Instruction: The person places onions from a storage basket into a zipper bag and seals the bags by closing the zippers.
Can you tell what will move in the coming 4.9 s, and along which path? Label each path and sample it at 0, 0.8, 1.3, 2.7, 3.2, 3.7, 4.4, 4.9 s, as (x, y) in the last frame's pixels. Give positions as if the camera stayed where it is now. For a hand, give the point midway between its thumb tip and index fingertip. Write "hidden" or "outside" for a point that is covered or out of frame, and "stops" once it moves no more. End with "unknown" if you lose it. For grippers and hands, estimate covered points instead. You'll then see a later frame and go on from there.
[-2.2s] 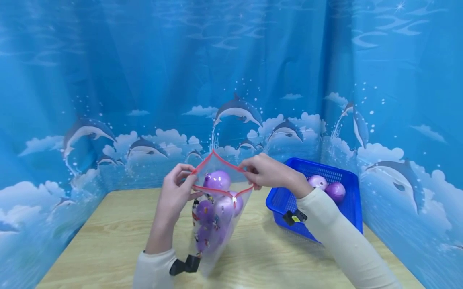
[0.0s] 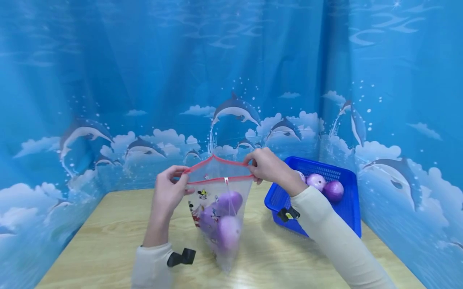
clear zipper bag with red trim: (220, 210) (216, 208) (217, 212) (202, 210) (208, 217) (216, 220) (216, 220) (217, 227)
left hand: (189, 171) (186, 170) (191, 175) (185, 171) (204, 188) (211, 193) (209, 189) (216, 199)
right hand: (244, 166) (246, 168) (235, 176) (236, 193) (246, 200) (247, 203) stops

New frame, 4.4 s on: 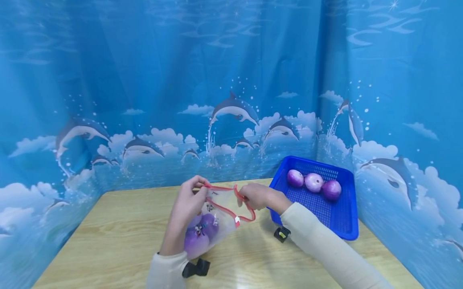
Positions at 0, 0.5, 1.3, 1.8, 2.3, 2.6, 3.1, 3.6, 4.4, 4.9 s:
left hand: (208, 188) (215, 198) (211, 192) stops
right hand: (245, 205) (247, 205) (241, 197) (243, 201) (252, 194) (260, 187) (277, 177) (291, 174) stops

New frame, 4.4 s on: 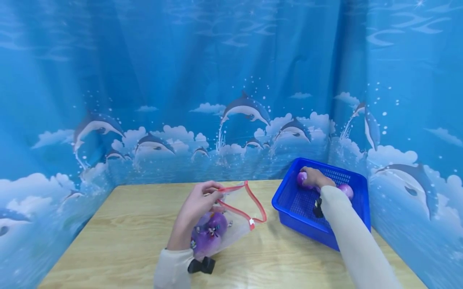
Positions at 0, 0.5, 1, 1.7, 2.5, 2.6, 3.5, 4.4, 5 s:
purple and white onion: (304, 180) (303, 185) (302, 191) (302, 194) (303, 188) (302, 187) (286, 179) (254, 186) (239, 190)
left hand: (223, 192) (223, 192) (222, 192) (223, 192) (222, 192) (222, 192) (221, 191) (217, 186) (216, 184)
right hand: (302, 178) (301, 178) (301, 184) (303, 188) (301, 183) (300, 182) (281, 174) (250, 184) (236, 188)

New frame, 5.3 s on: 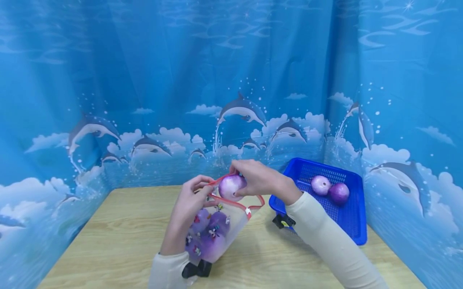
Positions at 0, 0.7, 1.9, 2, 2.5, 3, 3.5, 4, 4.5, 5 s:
purple and white onion: (232, 189) (223, 198) (222, 216) (222, 216) (223, 216) (224, 216) stops
right hand: (232, 187) (226, 189) (257, 177) (259, 176) (279, 172) (294, 175) (309, 180) (327, 186) (331, 190) (330, 192)

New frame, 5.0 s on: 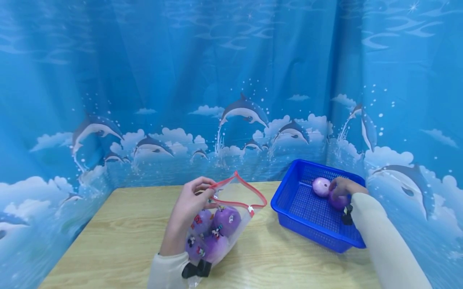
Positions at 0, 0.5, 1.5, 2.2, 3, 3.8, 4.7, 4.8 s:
dark purple onion: (339, 198) (337, 200) (309, 185) (284, 176) (268, 174) (260, 176) (246, 183) (245, 184)
right hand: (332, 194) (331, 194) (307, 182) (281, 174) (267, 173) (255, 174) (241, 183) (240, 184)

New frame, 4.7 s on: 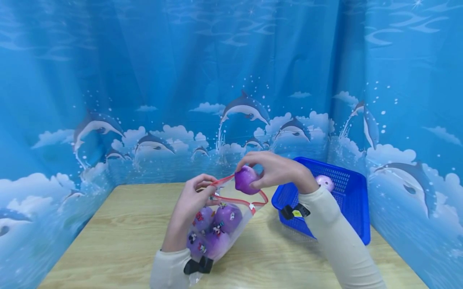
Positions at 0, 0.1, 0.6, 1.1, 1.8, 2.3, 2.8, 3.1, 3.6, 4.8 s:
dark purple onion: (247, 181) (245, 181) (241, 184) (243, 199) stops
right hand: (242, 181) (241, 182) (236, 185) (236, 179) (252, 174) (263, 174) (273, 173) (280, 174) (296, 178) (320, 183)

